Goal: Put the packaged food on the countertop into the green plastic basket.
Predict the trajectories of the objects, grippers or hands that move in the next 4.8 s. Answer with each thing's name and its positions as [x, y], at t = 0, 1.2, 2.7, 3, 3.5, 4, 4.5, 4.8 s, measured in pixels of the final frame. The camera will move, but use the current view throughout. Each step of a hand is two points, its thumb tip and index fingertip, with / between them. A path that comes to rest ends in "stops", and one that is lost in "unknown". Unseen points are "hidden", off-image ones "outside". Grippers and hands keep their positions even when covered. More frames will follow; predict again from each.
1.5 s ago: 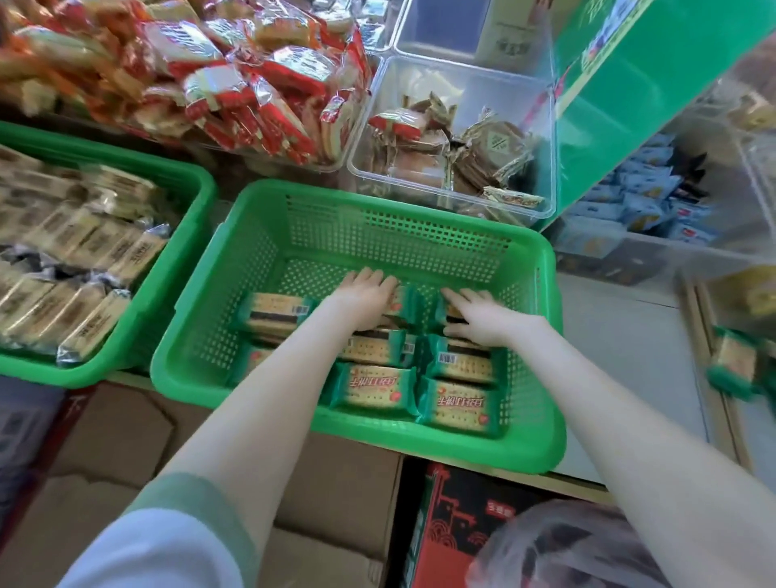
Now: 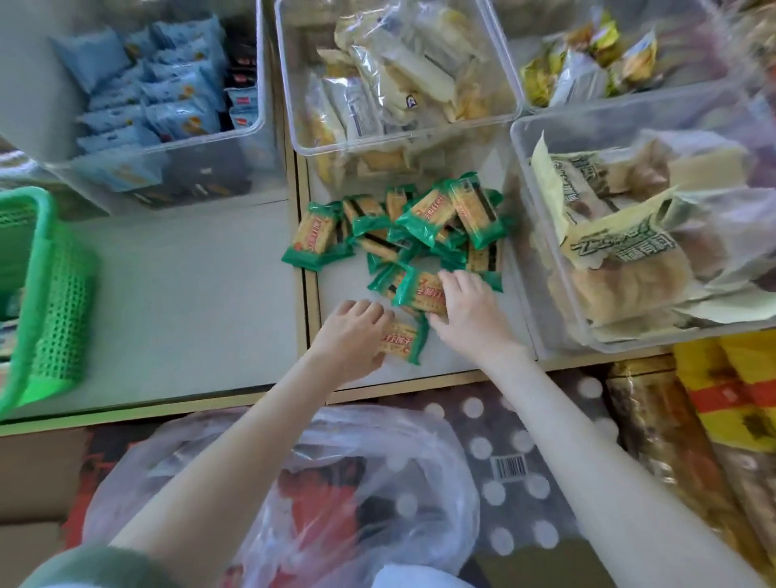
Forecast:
green cracker packet: [395, 338] outside outside stops
green cracker packet: [424, 291] outside outside stops
green cracker packet: [315, 234] [315, 234] [315, 234] [315, 234] [320, 227] [341, 277] [360, 243] [360, 252]
green cracker packet: [430, 212] hidden hidden hidden [427, 215] [427, 296] [450, 279] [438, 301]
left hand: [387, 351]/[389, 311] outside outside [179, 312]/[180, 275] [354, 240]/[331, 201] [340, 306]/[346, 265] [374, 252]/[336, 222] [392, 253]/[361, 227]
right hand: [429, 308]/[442, 266] outside outside [235, 289]/[260, 245] [430, 248]/[429, 199] [455, 307]/[423, 270] [434, 293]/[474, 257] [425, 318]/[456, 276]

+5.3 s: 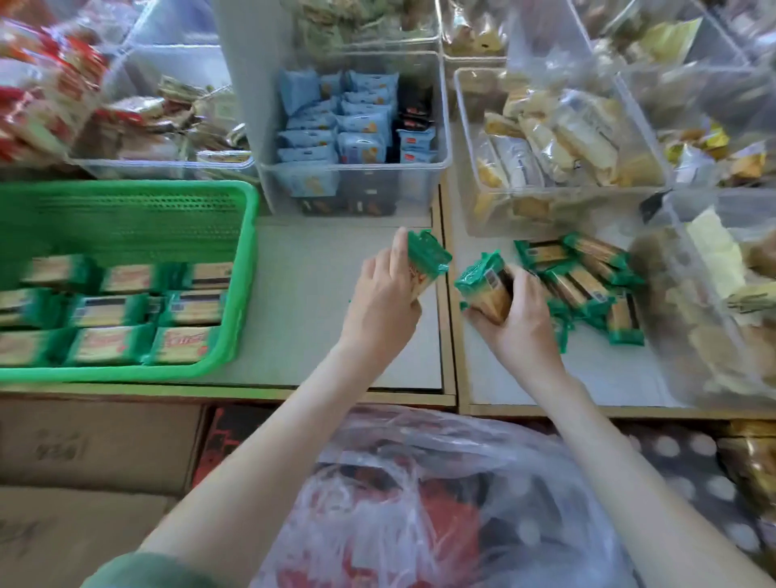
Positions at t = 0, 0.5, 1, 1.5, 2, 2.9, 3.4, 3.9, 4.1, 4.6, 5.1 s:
green cracker packet: [418, 263] [66, 245] [130, 272] [117, 274] stops
green cracker packet: [487, 289] [162, 244] [197, 270] stops
pair of green cracker packets: hidden hidden hidden [397, 279] [498, 289] [562, 322] [508, 334] [516, 341] [499, 347] [320, 324] [74, 316]
pair of green cracker packets: hidden hidden hidden hidden hidden [594, 329] [538, 309] [565, 349] [553, 342] [391, 309] [157, 320]
left hand: [403, 300]/[393, 230] [48, 279]/[45, 220] [122, 287]/[149, 246] [261, 274]/[267, 238] [492, 308]/[496, 277] [560, 341]/[541, 326] [517, 334]/[497, 324] [529, 342]/[504, 335] [512, 347]/[490, 339] [336, 329]/[321, 310] [70, 341]/[74, 295]
right hand: [466, 312]/[500, 271] [162, 272]/[172, 226] [183, 285]/[198, 246] [309, 284]/[322, 249] [539, 335]/[558, 294] [567, 341]/[568, 313] [528, 325]/[544, 290] [543, 356]/[586, 326] [538, 357]/[578, 316] [372, 333]/[400, 284] [160, 346]/[151, 295]

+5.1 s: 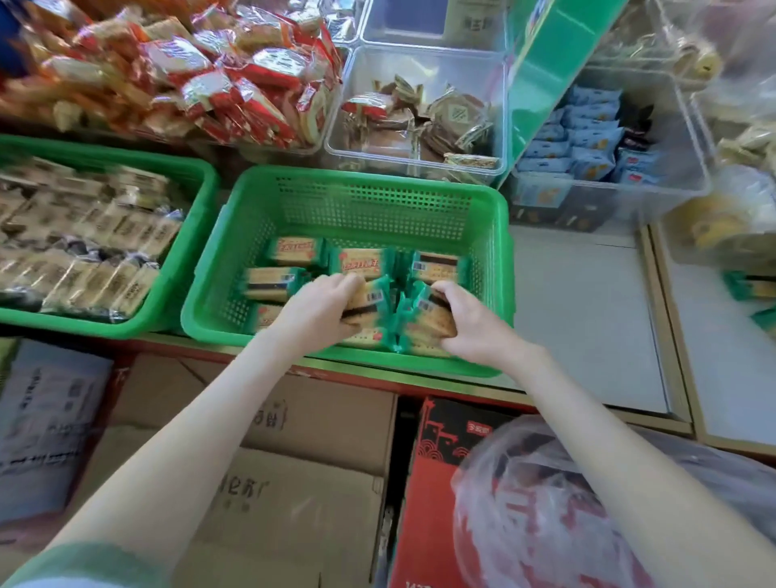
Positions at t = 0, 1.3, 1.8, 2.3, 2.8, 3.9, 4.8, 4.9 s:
pair of green cracker packets: [364, 303] [349, 326] stops
pair of green cracker packets: [430, 315] [422, 339] stops
pair of green cracker packets: outside outside outside [740, 361] [718, 365] [281, 304] hidden hidden
left hand: [356, 326]/[357, 283] [596, 340]/[596, 304] [768, 367]/outside [740, 375]/outside [700, 383]/[720, 352] [290, 294]/[283, 262] [774, 368]/[775, 330] outside
right hand: [437, 340]/[427, 291] [643, 346]/[661, 315] outside [760, 380]/[749, 352] [746, 391]/[743, 344] [362, 300]/[363, 256] outside outside

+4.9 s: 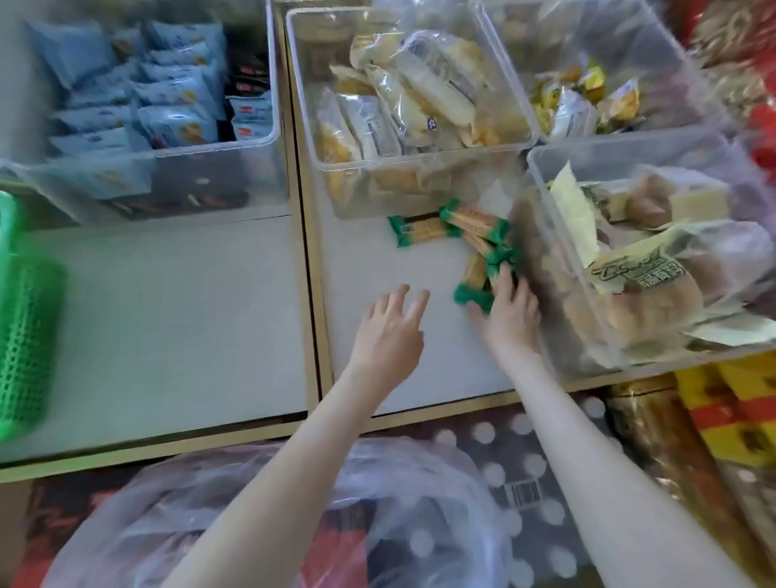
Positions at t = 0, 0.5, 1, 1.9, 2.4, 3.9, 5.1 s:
green cracker packet: [475, 279] [458, 269] [422, 298] outside outside outside outside
green cracker packet: [504, 276] [473, 311] [473, 319] outside outside outside hidden
green cracker packet: [421, 228] [421, 228] [421, 228] [421, 228] [421, 228] [421, 228] [362, 271]
pair of green cracker packets: [474, 222] [474, 222] [474, 222] [474, 222] [474, 222] [474, 222] [416, 259]
left hand: [419, 325]/[422, 279] [460, 290]/[463, 260] [402, 354]/[406, 317] outside outside [130, 316]/[127, 257] [345, 303]/[341, 279]
right hand: [474, 302]/[507, 267] [486, 310]/[506, 279] [465, 337]/[493, 295] outside outside [226, 312]/[228, 274] [405, 281]/[436, 252]

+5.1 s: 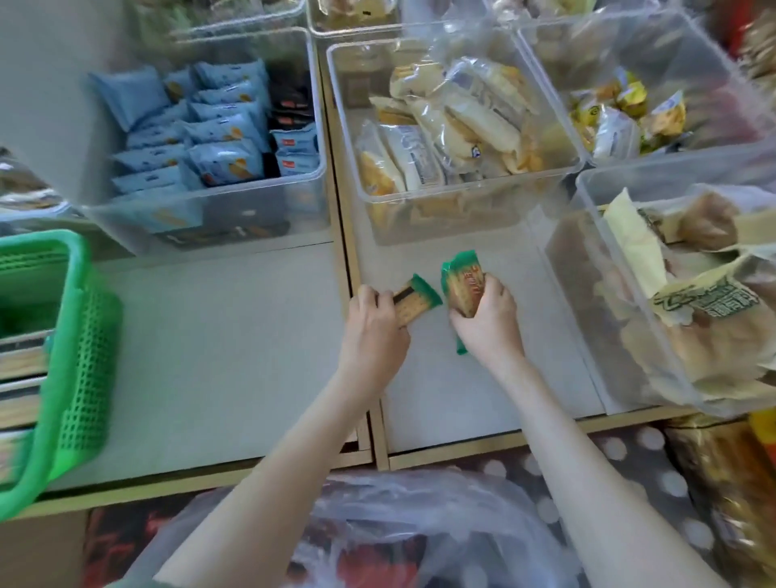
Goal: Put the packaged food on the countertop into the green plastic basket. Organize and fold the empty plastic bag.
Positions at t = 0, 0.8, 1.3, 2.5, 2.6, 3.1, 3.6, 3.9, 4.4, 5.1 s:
green cracker packet: [410, 302] outside outside outside outside hidden hidden hidden hidden hidden
pair of green cracker packets: [464, 289] outside outside outside outside hidden hidden hidden hidden hidden
translucent plastic bag: [352, 533] hidden hidden [376, 501] [372, 503] [323, 504] [90, 546] [73, 585] outside outside
left hand: [390, 332]/[386, 307] outside outside outside outside unknown
right hand: [451, 310]/[481, 279] outside [42, 302]/[17, 267] outside outside outside unknown

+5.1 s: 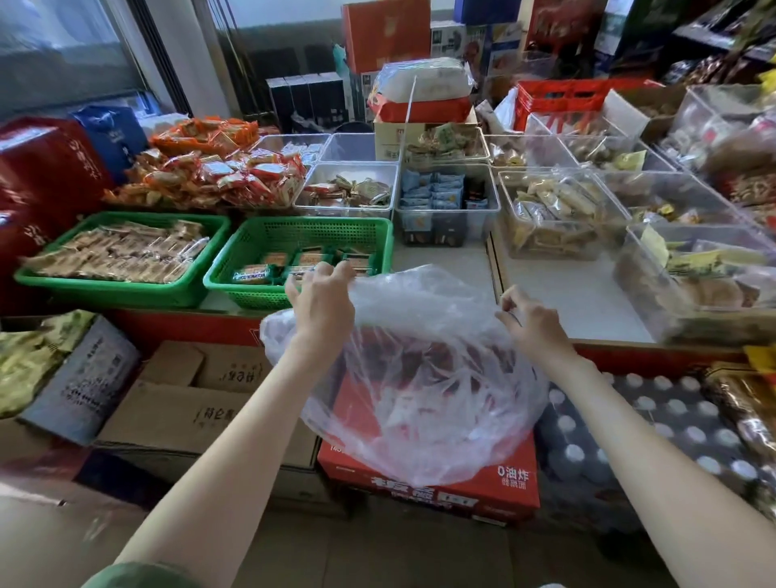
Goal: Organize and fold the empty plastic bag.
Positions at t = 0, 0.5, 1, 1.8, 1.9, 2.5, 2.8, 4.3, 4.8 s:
translucent plastic bag: [412, 370] [443, 385] [412, 352] [461, 370] [465, 368] [433, 384] [417, 372] [551, 434] [525, 423]
left hand: [329, 295]/[345, 266] [415, 297]/[409, 302] [383, 258]/[376, 268] [478, 343]/[492, 336] [476, 322]/[483, 318] [393, 305]/[421, 279] [443, 348]/[435, 329] [466, 265]/[465, 290] [503, 279]/[520, 267]
right hand: [497, 314]/[504, 312] [472, 314]/[499, 302] [479, 335]/[481, 342] [512, 262]/[518, 273] [533, 267]/[555, 259] [512, 348]/[541, 369] [496, 333]/[493, 328] [768, 464]/outside [541, 269]/[536, 266]

